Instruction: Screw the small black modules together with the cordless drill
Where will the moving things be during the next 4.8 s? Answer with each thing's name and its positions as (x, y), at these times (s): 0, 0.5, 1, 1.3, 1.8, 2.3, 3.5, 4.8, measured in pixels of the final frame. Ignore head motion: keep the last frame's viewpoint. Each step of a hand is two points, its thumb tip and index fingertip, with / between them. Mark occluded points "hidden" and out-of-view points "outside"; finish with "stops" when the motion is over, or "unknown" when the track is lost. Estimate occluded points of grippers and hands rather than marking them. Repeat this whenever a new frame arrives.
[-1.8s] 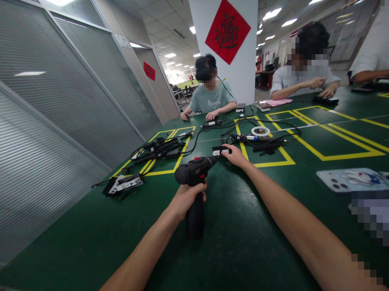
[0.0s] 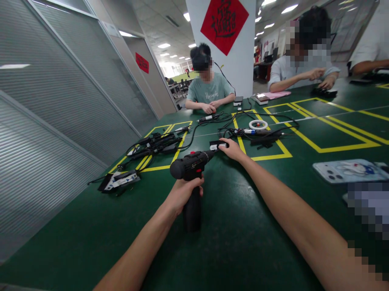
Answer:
black cordless drill: (191, 176) (191, 176) (190, 175) (190, 176) (191, 175) (190, 176) (189, 183) (231, 216)
left hand: (204, 180)/(205, 177) (204, 179)/(205, 177) (204, 179)/(205, 177) (204, 179)/(204, 178) (205, 179)/(205, 177) (204, 179)/(204, 177) (203, 187)/(205, 185) (222, 229)/(229, 189)
right hand: (221, 146)/(220, 139) (221, 146)/(220, 140) (220, 146)/(220, 139) (220, 146)/(219, 139) (220, 146)/(220, 139) (221, 146)/(220, 139) (219, 147)/(219, 139) (237, 138)/(235, 137)

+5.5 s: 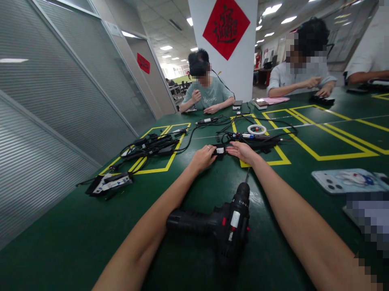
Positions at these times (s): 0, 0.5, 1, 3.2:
small black and white module: (219, 150) (216, 148) (216, 150) (213, 155)
left hand: (216, 156)/(218, 148) (217, 154)/(219, 144) (215, 154)/(216, 146) (109, 199)/(88, 181)
right hand: (232, 143)/(230, 143) (221, 130)/(216, 139) (223, 150)/(220, 144) (217, 152)/(217, 152)

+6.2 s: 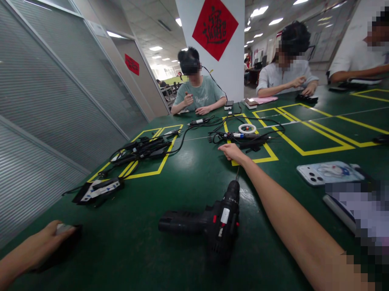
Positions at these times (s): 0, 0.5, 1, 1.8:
right hand: (220, 148)/(219, 150) (221, 148)/(219, 148) (218, 158)/(212, 153) (219, 158)/(212, 152)

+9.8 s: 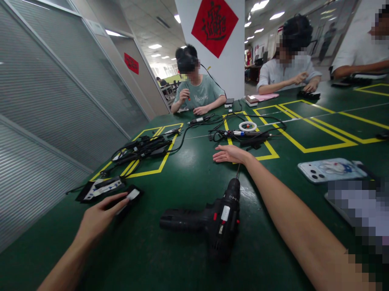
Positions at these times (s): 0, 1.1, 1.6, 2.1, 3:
small black and white module: (126, 202) (211, 149) stops
left hand: (128, 195)/(127, 193) (211, 152)/(209, 143) unknown
right hand: (219, 146)/(216, 150) (213, 155)/(212, 147) stops

